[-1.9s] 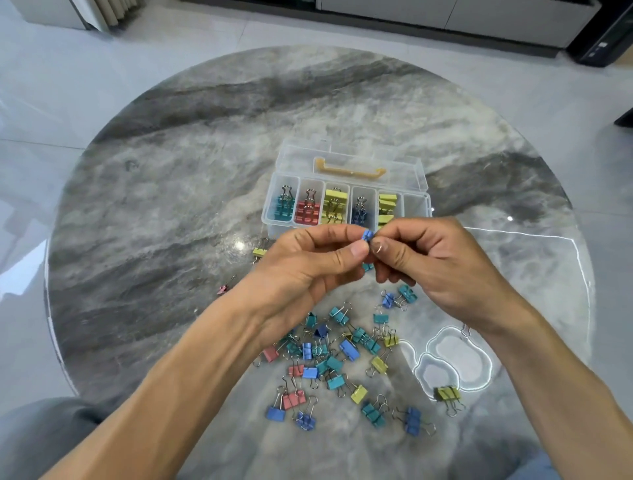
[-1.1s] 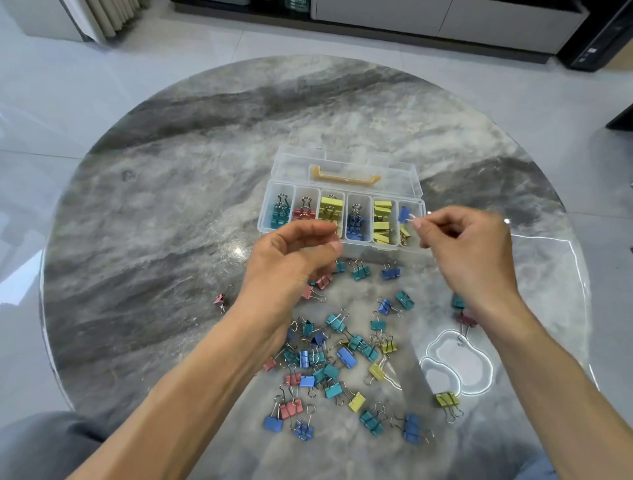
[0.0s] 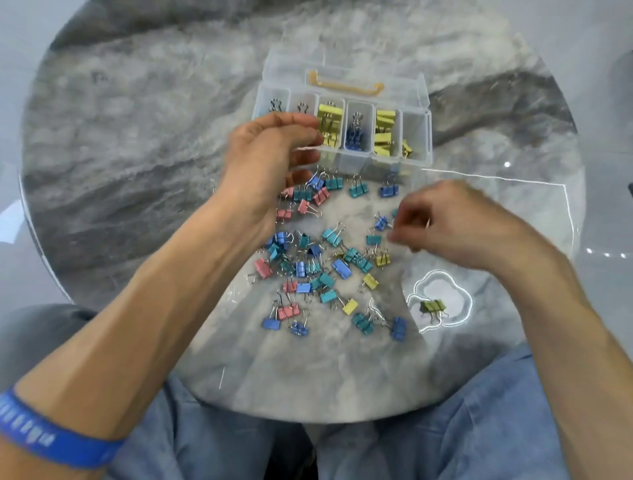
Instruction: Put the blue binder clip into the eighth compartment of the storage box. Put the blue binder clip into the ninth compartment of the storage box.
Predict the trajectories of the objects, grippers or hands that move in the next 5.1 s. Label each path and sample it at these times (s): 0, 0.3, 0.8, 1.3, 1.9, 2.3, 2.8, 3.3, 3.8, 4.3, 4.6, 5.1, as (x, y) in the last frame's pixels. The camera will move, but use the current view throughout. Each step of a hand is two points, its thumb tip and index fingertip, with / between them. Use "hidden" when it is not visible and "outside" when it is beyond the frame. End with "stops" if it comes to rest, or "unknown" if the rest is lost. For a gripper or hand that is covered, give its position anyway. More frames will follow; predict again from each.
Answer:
small yellow binder clip: (382, 258) (377, 236) (368, 194) (358, 169) (373, 167) (434, 137) (411, 139) (411, 139) (411, 139) hidden hidden hidden
small blue binder clip: (381, 223) (381, 223) (381, 223) (381, 223) (381, 223) (381, 223) (381, 223) (381, 223) (376, 211) (374, 181) (368, 160) (339, 162)
left hand: (309, 142)/(317, 129) (309, 143)/(317, 129) (372, 177)/(371, 177) (348, 168)/(358, 175) (356, 172)/(356, 172) (338, 167)/(348, 165) (340, 165)/(350, 163) (338, 169)/(351, 164) (343, 174)/(354, 168) (372, 193)/(385, 180) (369, 175)/(374, 162) (351, 174)/(342, 160)
right hand: (387, 242)/(401, 241) (387, 256)/(392, 256) (372, 181)/(373, 191) (339, 190)/(338, 191) (361, 176)/(365, 173) (429, 147)/(428, 138) (446, 193)/(449, 186) (380, 230)/(367, 208) (380, 207)/(380, 209) (383, 174)/(381, 172) (376, 164)/(383, 153) (365, 179)/(358, 167)

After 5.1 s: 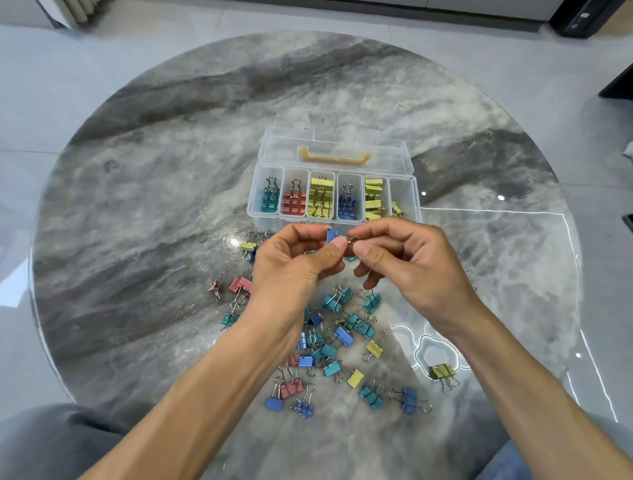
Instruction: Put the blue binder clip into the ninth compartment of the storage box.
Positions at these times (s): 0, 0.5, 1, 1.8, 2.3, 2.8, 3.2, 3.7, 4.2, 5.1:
small blue binder clip: (332, 236) (402, 218) stops
small yellow binder clip: (374, 348) (374, 348) (374, 348) (373, 286) (373, 249) (397, 212) hidden hidden hidden hidden
large yellow binder clip: (441, 371) (441, 371) (441, 371) (441, 371) (441, 371) (441, 371) (441, 371) (414, 320) (379, 255) (354, 245)
left hand: (345, 247)/(335, 234) (332, 232)/(333, 217) (325, 242)/(333, 227) (374, 266)/(372, 260) (361, 249)/(363, 244) (341, 245)/(349, 237) (344, 247)/(354, 243) (381, 318)/(391, 322) (396, 271)/(380, 273) (373, 253)/(368, 250)
right hand: (358, 250)/(351, 240) (419, 210)/(422, 206) (368, 366)/(389, 336) (364, 270)/(364, 282) (366, 253)/(360, 264) (403, 211)/(408, 200) (426, 375)/(447, 346) (437, 365)/(439, 362) (380, 254)/(377, 265) (366, 258)/(367, 247)

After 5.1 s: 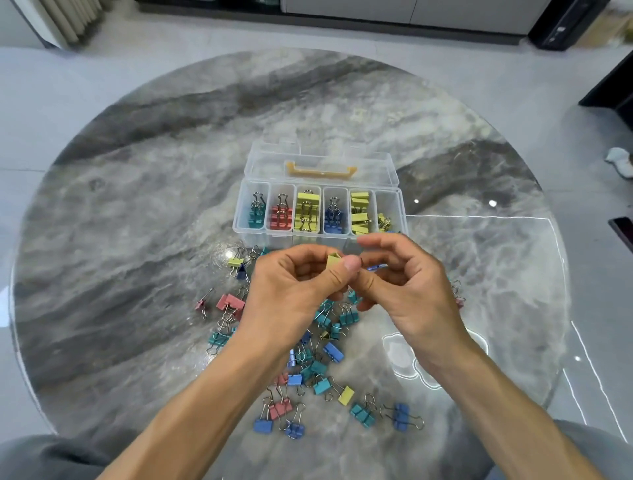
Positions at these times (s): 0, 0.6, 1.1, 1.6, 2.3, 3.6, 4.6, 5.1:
large yellow binder clip: (334, 262) (346, 277) (365, 179) (355, 206) (354, 217) (354, 217) hidden hidden
blue binder clip: (377, 267) (377, 267) (377, 267) (377, 267) hidden (313, 247) (333, 223) (329, 222)
left hand: (355, 269)/(351, 265) (347, 283)/(348, 247) (341, 265)/(343, 254) (332, 258)/(335, 250) (303, 245)/(310, 235) (332, 251)/(329, 238) (271, 223)/(280, 207) (264, 221)/(268, 203)
right hand: (349, 274)/(351, 262) (344, 285)/(347, 278) (369, 182)/(372, 182) (359, 201)/(366, 203) (354, 259)/(376, 273) (338, 247)/(327, 261) (348, 214)/(351, 218) (310, 220)/(315, 232)

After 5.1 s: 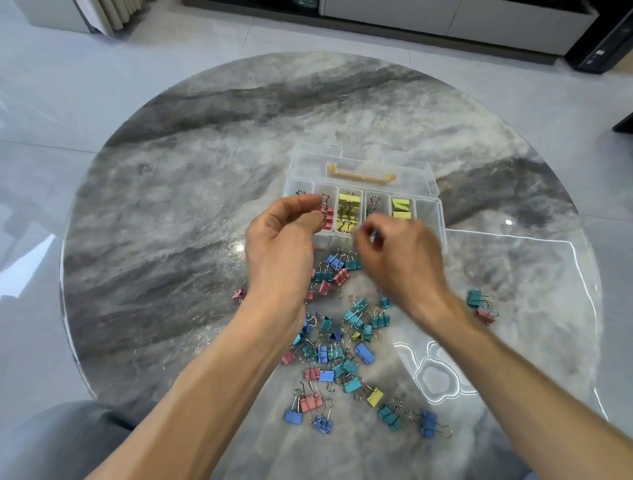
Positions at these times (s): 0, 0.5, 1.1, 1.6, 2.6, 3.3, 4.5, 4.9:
blue binder clip: (335, 262) (326, 258) (385, 266) (387, 259) (381, 222) (373, 222) hidden hidden
blue binder clip: (279, 267) (279, 267) (279, 267) (279, 267) (279, 267) (279, 267) (389, 247) (387, 250)
left hand: (317, 218)/(324, 201) (317, 221)/(326, 204) (381, 265)/(385, 254) (399, 275)/(402, 251) (327, 211)/(337, 209) (252, 187)/(254, 173) (372, 262)/(375, 238) (377, 251)/(379, 243)
right hand: (356, 221)/(358, 234) (335, 244)/(342, 270) (387, 258)/(392, 267) (394, 257)/(387, 262) (380, 200)/(377, 202) (295, 253)/(292, 240) (373, 255)/(384, 231) (368, 260)/(372, 252)

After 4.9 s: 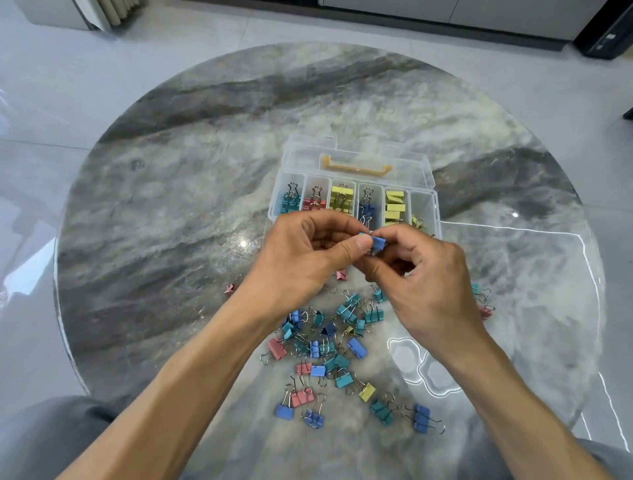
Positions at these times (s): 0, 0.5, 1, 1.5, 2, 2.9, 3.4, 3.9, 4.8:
blue binder clip: (377, 243) (360, 230) (381, 213) (368, 219) (365, 225) (365, 225) hidden hidden hidden
blue binder clip: (329, 330) (329, 330) (329, 330) (329, 330) (329, 330) (351, 271) (365, 235) (376, 203) (360, 229)
left hand: (366, 245)/(369, 237) (371, 230)/(361, 242) (330, 217)/(342, 214) (321, 205)/(331, 205) (323, 222)/(336, 214) (364, 260)/(362, 251) (352, 243)/(368, 234) (330, 219)/(338, 208) (291, 214)/(300, 200)
right hand: (357, 254)/(362, 246) (369, 252)/(371, 261) (393, 197)/(382, 194) (368, 200)/(368, 204) (342, 278)/(342, 277) (360, 267)/(355, 258) (364, 261)/(357, 237) (386, 178)/(377, 171) (306, 323)/(286, 306)

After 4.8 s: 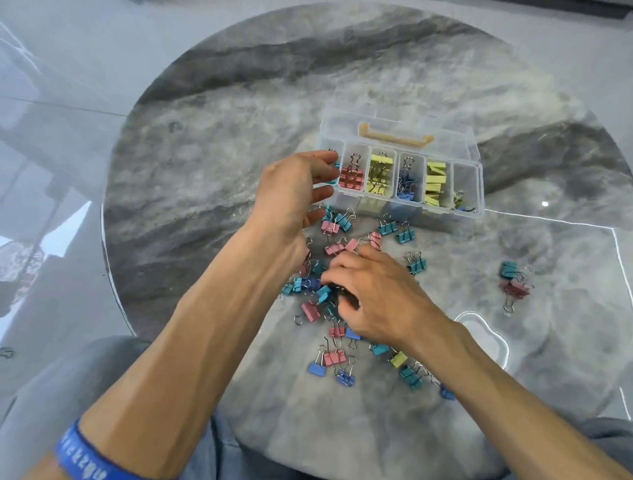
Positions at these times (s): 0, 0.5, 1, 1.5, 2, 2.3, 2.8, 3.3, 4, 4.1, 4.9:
blue binder clip: (335, 277) (335, 277) (340, 270) (403, 203) (396, 204) (396, 198) (408, 186) stops
blue binder clip: (312, 284) (312, 284) (312, 284) (312, 284) (312, 284) (312, 284) (312, 284) (312, 284) (349, 267) (357, 263) (405, 231)
left hand: (335, 175)/(345, 160) (340, 173)/(350, 158) (344, 177)/(357, 165) (381, 219)/(404, 192) (399, 210)/(399, 200) (400, 205)/(394, 195) (348, 167)/(357, 158) (320, 157)/(321, 139) (334, 167)/(340, 149) (342, 168)/(351, 156) (406, 230)/(402, 222)
right hand: (339, 288)/(319, 270) (349, 266)/(349, 269) (345, 263)/(348, 268) (414, 198)/(413, 204) (405, 204)/(401, 209) (408, 204)/(406, 211) (412, 163)/(409, 171) (294, 294)/(294, 278) (340, 254)/(347, 263) (352, 244)/(359, 257) (417, 221)/(425, 208)

